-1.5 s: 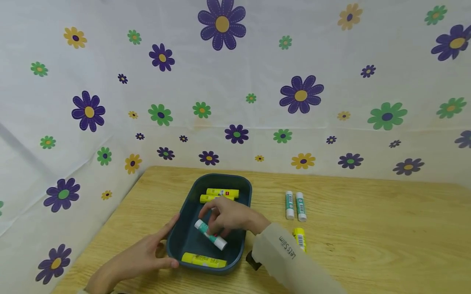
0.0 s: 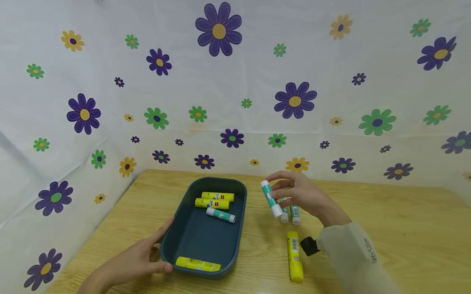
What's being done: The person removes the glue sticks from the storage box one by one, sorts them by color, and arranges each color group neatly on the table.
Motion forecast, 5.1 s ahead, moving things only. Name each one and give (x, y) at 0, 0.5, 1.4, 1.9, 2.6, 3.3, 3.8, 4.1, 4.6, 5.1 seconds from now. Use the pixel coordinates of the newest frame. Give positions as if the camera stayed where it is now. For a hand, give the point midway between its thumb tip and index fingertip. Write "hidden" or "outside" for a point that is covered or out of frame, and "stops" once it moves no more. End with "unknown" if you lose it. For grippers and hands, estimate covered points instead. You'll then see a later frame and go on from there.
green and white glue stick: (272, 198) (296, 196) (313, 199) (312, 206) (305, 210) stops
right hand: (269, 187) (292, 185) (310, 188) (310, 195) (303, 201) (303, 201) (306, 188) (295, 181) (264, 179) (238, 191)

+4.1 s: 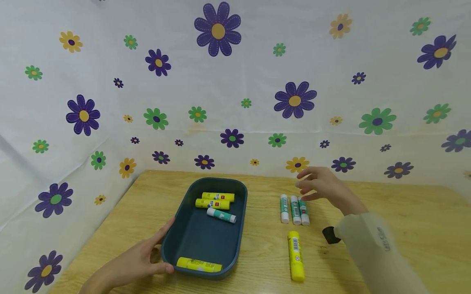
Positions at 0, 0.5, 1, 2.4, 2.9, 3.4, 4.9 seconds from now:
yellow glue stick: (199, 265) (199, 265) (199, 265) (199, 265) (199, 265) (199, 258) (230, 212)
right hand: (295, 180) (265, 179) (238, 191) (192, 249) (196, 255) (198, 250) (229, 199)

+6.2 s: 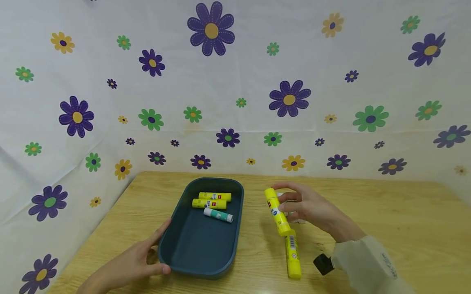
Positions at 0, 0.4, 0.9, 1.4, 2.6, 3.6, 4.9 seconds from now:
yellow glue stick: (278, 212) (290, 215) (302, 224) (309, 237) (308, 249) (305, 252) (303, 242)
right hand: (274, 195) (286, 198) (298, 206) (306, 219) (304, 231) (304, 235) (261, 181)

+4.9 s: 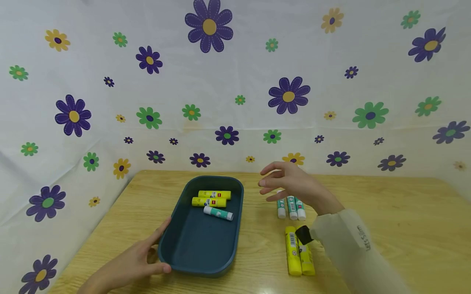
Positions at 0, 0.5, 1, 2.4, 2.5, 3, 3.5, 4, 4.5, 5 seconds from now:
green and white glue stick: (218, 213) (218, 213) (218, 213) (209, 219) (208, 218) (211, 212) (223, 201) (244, 195) (277, 192) (312, 191)
right hand: (261, 179) (231, 183) (219, 190) (208, 211) (208, 210) (209, 202) (221, 191) (242, 184) (274, 181) (308, 182)

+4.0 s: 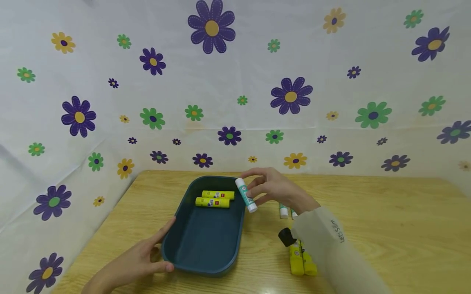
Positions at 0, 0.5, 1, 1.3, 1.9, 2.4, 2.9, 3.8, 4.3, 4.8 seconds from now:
green and white glue stick: (246, 195) (278, 192) (314, 192) (323, 201) (317, 205) (313, 205) (309, 204) stops
right hand: (245, 184) (277, 181) (311, 182) (319, 191) (315, 196) (310, 196) (312, 192) (249, 171) (217, 182) (215, 190)

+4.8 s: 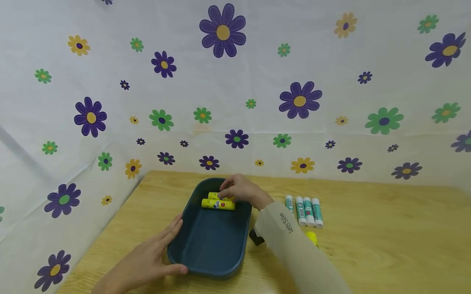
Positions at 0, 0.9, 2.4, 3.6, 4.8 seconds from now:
yellow glue stick: (219, 204) (216, 210) (252, 192) (323, 229) (335, 258)
right hand: (221, 192) (219, 206) (252, 181) (320, 213) (331, 243)

